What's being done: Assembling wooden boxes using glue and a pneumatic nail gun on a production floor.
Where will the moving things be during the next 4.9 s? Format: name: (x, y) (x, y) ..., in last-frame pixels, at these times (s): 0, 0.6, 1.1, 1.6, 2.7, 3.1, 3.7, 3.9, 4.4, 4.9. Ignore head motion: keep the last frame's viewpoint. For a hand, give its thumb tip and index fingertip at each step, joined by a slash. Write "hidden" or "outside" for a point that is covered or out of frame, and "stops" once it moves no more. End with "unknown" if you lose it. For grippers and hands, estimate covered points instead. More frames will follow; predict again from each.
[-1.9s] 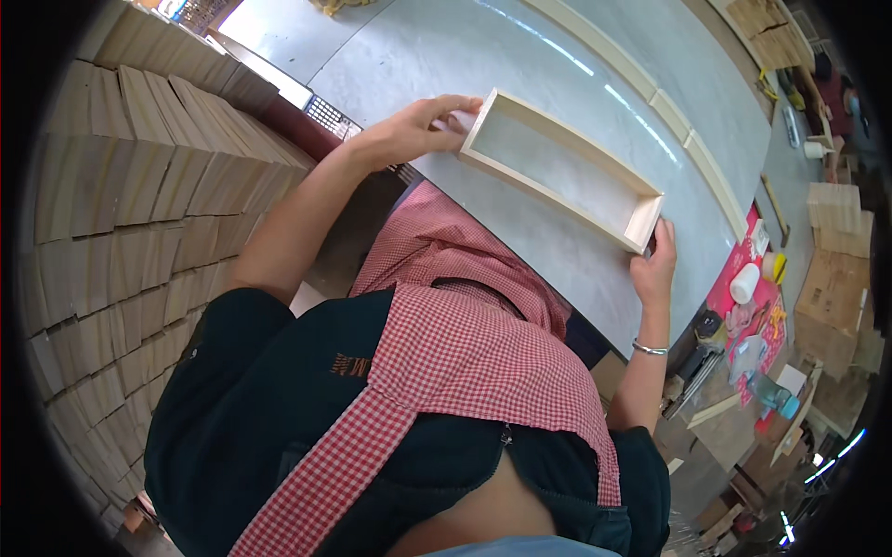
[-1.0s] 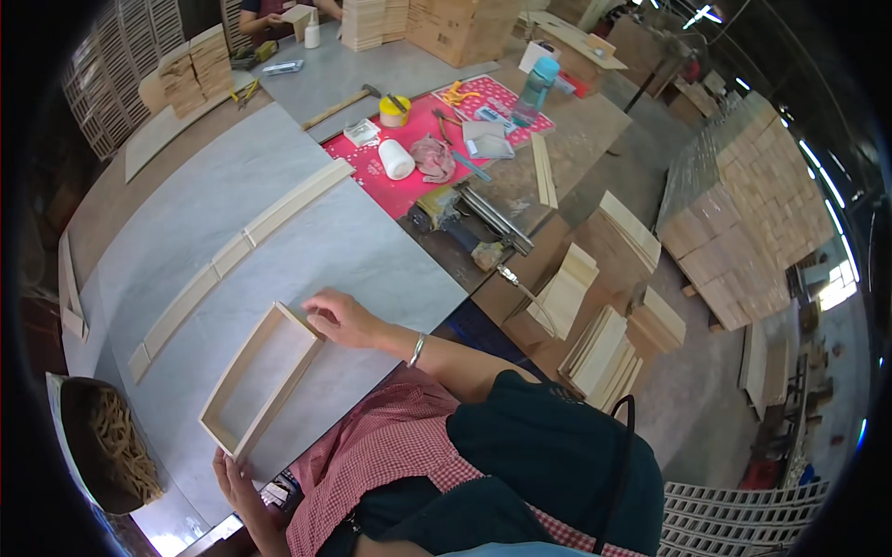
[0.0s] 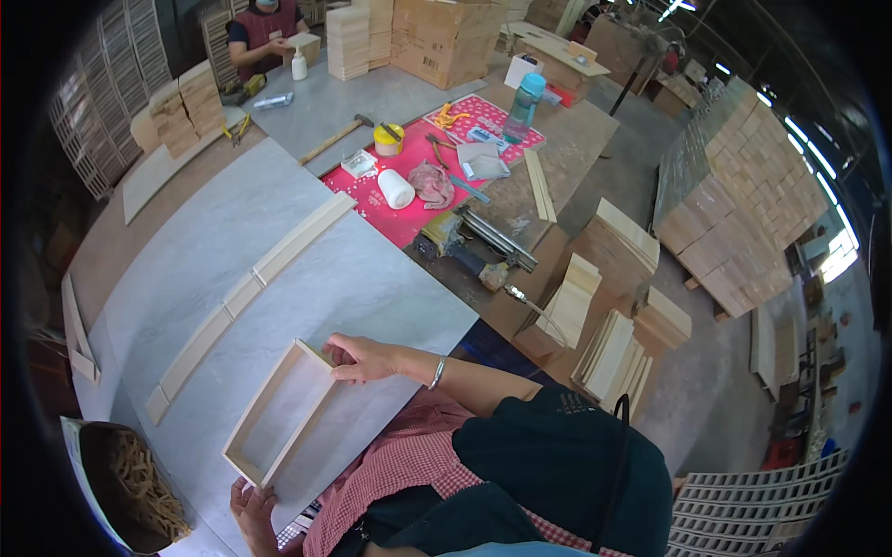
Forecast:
rectangular wooden box frame: (282, 412) (289, 394) stops
white glue bottle with red nozzle: (396, 188) (396, 188) (390, 188) (390, 180) (289, 424) (277, 426) (250, 401) (260, 389) (306, 342) (355, 299)
left hand: (255, 488)/(250, 479) (249, 474)/(235, 460) (234, 503)/(253, 512) (238, 521)/(259, 528) (277, 510)/(286, 510) (277, 506)/(289, 509) (278, 502)/(294, 512) (277, 502)/(293, 512) stops
right hand: (335, 374)/(332, 364) (340, 346)/(327, 333) (382, 200)/(395, 186) (386, 188)/(403, 179) (294, 431)/(277, 393) (283, 435)/(263, 398) (255, 409)/(241, 373) (262, 397)/(251, 362) (305, 348)/(305, 311) (353, 302)/(358, 269)

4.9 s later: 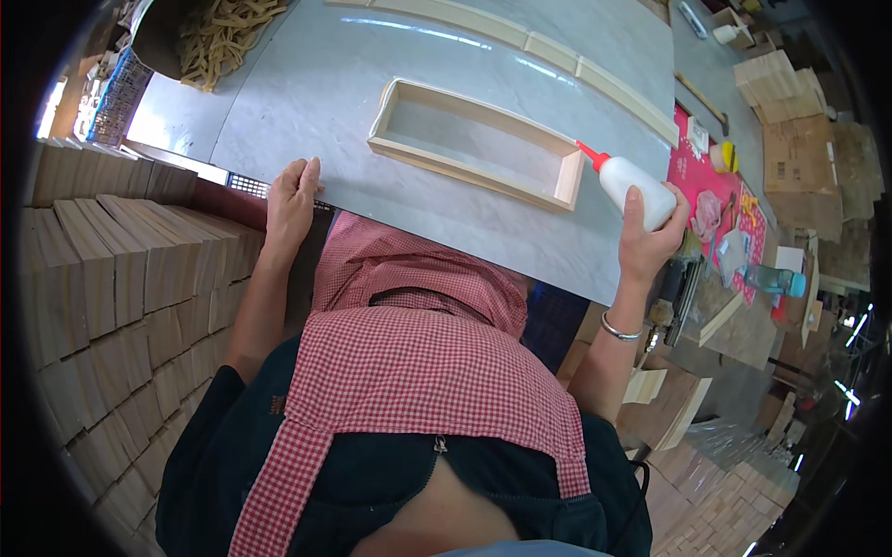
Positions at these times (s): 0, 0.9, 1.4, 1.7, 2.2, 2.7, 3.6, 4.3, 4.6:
rectangular wooden box frame: (478, 142) (478, 142) (478, 142) (478, 142) (478, 142) (478, 142) (495, 121) (204, 98) (197, 104)
white glue bottle with red nozzle: (633, 189) (591, 215) (465, 155) (526, 182) (610, 235) (653, 246) (688, 172) stops
pink rag: (707, 214) (707, 214) (707, 214) (707, 214) (707, 214) (707, 214) (719, 246) (385, 162) (303, 137)
left hand: (314, 164)/(313, 188) (314, 163)/(315, 188) (292, 190)/(297, 215) (308, 188)/(304, 208) (330, 182)/(323, 200) (348, 187)/(338, 149) (367, 116)/(384, 83) (150, 177)/(181, 115) (153, 165)/(182, 111)
right hand: (633, 189)/(662, 184) (598, 220)/(622, 204) (465, 156)/(500, 130) (530, 183)/(562, 162) (617, 236)/(642, 224) (662, 248)/(681, 241) (725, 209)/(729, 210) (377, 185)/(367, 156) (299, 171)/(291, 135)

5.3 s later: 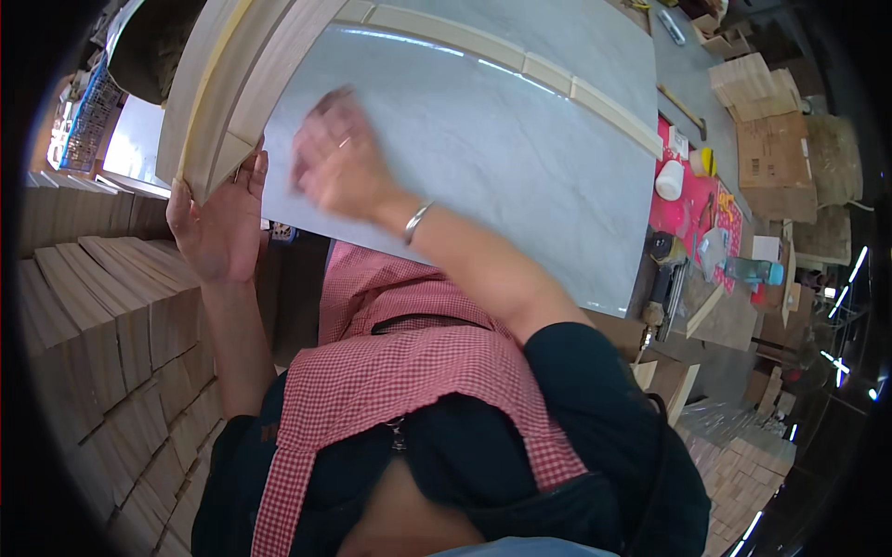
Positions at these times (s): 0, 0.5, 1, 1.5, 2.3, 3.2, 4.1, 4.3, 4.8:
rectangular wooden box frame: (251, 72) (383, 73) (459, 172) (437, 156) (507, 198) (507, 198) (482, 209) (481, 210) (489, 211)
pink rag: (323, 132) (585, 231) (717, 210) (689, 214) stops
thin striped wooden panel: hidden hidden hidden (624, 371) (689, 223) (506, 171) (494, 175) (492, 173) (499, 175)
left hand: (178, 190)/(209, 129) (274, 185)/(287, 134) (372, 199)/(385, 123) (324, 175)/(350, 127) (447, 127)/(468, 129) (386, 185)/(376, 156) (396, 191)/(391, 181) (392, 191)/(388, 183) (386, 192)/(380, 184)
right hand: (316, 167)/(319, 139) (571, 231)/(584, 216) (708, 205)/(711, 208) (622, 354)/(617, 379) (637, 297)/(687, 276) (587, 230)/(598, 165) (567, 225)/(565, 160) (559, 222)/(561, 159) (597, 241)/(603, 233)

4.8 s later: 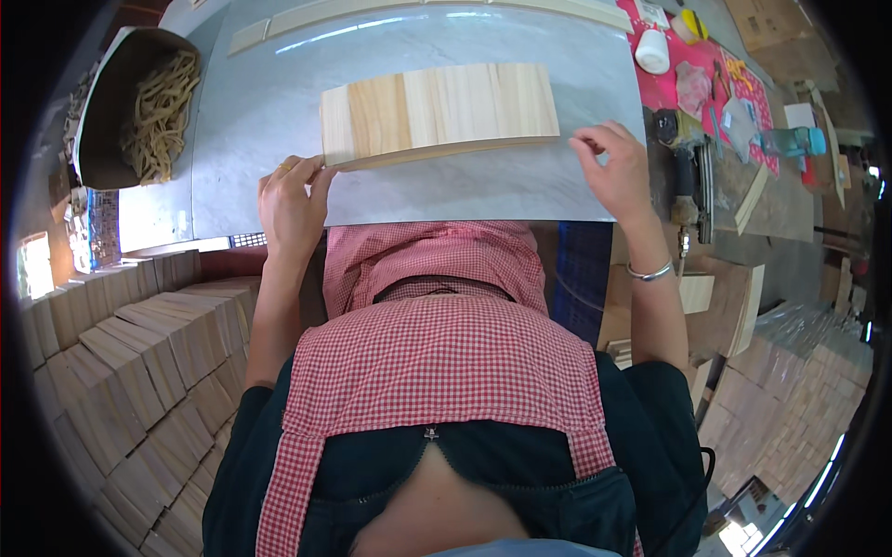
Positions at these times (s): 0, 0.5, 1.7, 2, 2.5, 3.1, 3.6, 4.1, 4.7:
left hand: (329, 170)/(322, 165) (320, 175)/(316, 171) (504, 149)/(494, 115) (504, 150)/(497, 117) (503, 147)/(494, 112) (514, 144)/(501, 110) (510, 140)/(498, 110) (529, 142)/(508, 109) (530, 139)/(510, 115)
right hand: (578, 142)/(582, 130) (558, 141)/(560, 144) (538, 92)/(541, 83) (529, 90)/(535, 83) (548, 99)/(546, 93) (537, 101)/(541, 112) (535, 139)/(539, 146) (560, 149)/(566, 152) (559, 152)/(562, 150)

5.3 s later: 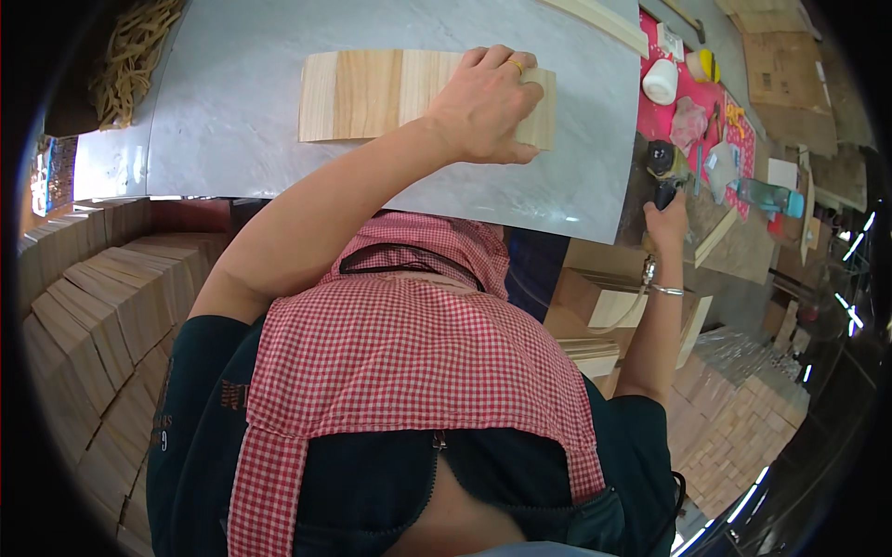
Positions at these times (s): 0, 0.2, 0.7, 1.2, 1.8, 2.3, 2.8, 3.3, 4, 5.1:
thin striped wooden panel: (426, 96) (427, 94) (432, 95) (432, 97) (431, 100) (432, 103) (422, 100) (450, 82) (449, 83) (421, 72)
yellow pneumatic nail gun: (665, 175) (683, 186) (629, 199) (631, 182) (630, 154) (630, 106) (623, 98) (595, 153) (585, 154) (438, 113)
left hand: (526, 137)/(517, 105) (525, 133)/(520, 98) (530, 135)/(534, 94) (526, 141)/(531, 99) (529, 140)/(532, 99) (531, 142)/(529, 95) (503, 151)/(516, 77) (372, 113)/(387, 40) (377, 123)/(389, 42) (361, 133)/(336, 45)
right hand: (652, 195)/(674, 189) (661, 201)/(671, 205) (607, 222)/(615, 230) (608, 206)/(611, 225) (609, 177)/(611, 199) (614, 133)/(619, 154) (611, 124)/(618, 144) (578, 187)/(589, 203) (557, 193)/(572, 199) (430, 168)/(460, 153)

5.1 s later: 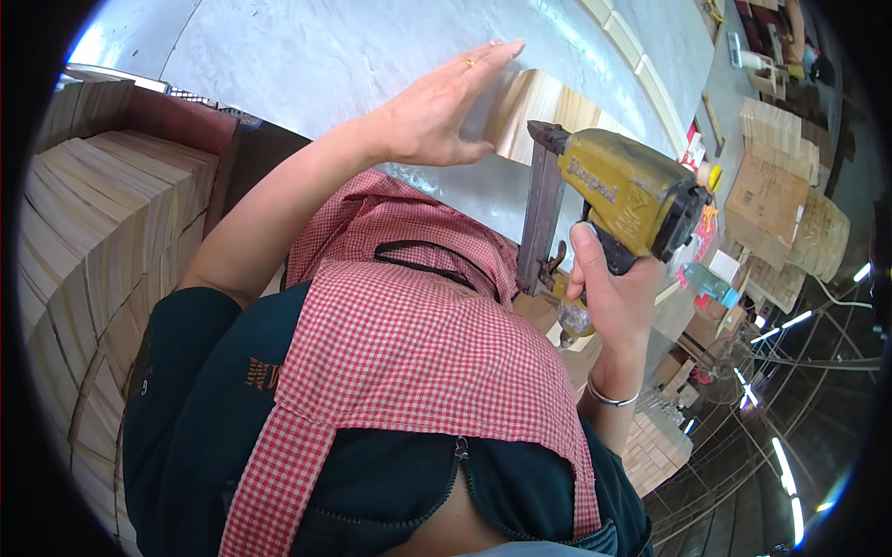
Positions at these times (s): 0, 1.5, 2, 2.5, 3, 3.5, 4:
rectangular wooden box frame: (537, 123) hidden (579, 154) (582, 158) (567, 85) (401, 15) hidden
thin striped wooden panel: (571, 123) (592, 144) (587, 147) (589, 152) (580, 109) (408, 11) hidden
yellow pneumatic nail gun: (616, 203) (692, 183) (687, 182) (689, 174) (653, 263) (624, 296) hidden
left hand: (472, 131)/(522, 47) (554, 167)/(572, 127) (565, 175)/(592, 139) (563, 172)/(593, 138) (541, 71)/(531, 56) (372, 140)/(395, 106) unknown
right hand: (577, 230)/(589, 222) (673, 201)/(669, 214) (666, 201)/(663, 216) (670, 196)/(671, 210) (633, 276)/(651, 271) (653, 240)/(661, 237) (573, 126)/(572, 115)

